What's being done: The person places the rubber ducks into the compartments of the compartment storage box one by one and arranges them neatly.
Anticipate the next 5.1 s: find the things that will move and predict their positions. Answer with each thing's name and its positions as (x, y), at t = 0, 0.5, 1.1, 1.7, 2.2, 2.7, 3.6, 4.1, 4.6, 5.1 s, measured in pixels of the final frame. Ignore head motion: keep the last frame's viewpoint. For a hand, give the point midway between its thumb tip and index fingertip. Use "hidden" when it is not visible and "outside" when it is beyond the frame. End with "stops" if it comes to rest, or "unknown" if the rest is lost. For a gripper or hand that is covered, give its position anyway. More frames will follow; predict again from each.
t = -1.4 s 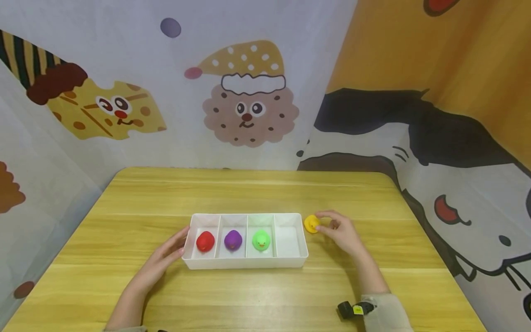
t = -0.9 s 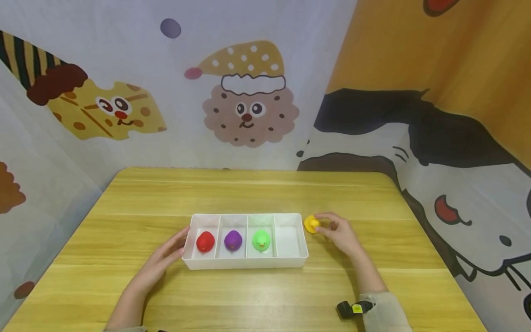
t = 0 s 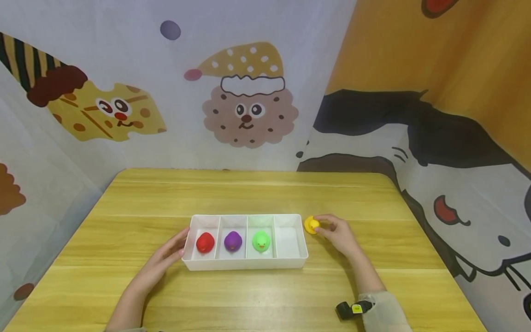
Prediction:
yellow rubber duck: (311, 225) (312, 225) (314, 221) (312, 221) (303, 225) (292, 232) (288, 236) (286, 238) stops
right hand: (316, 225) (316, 225) (317, 223) (317, 222) (307, 226) (296, 234) (291, 238) (289, 240) stops

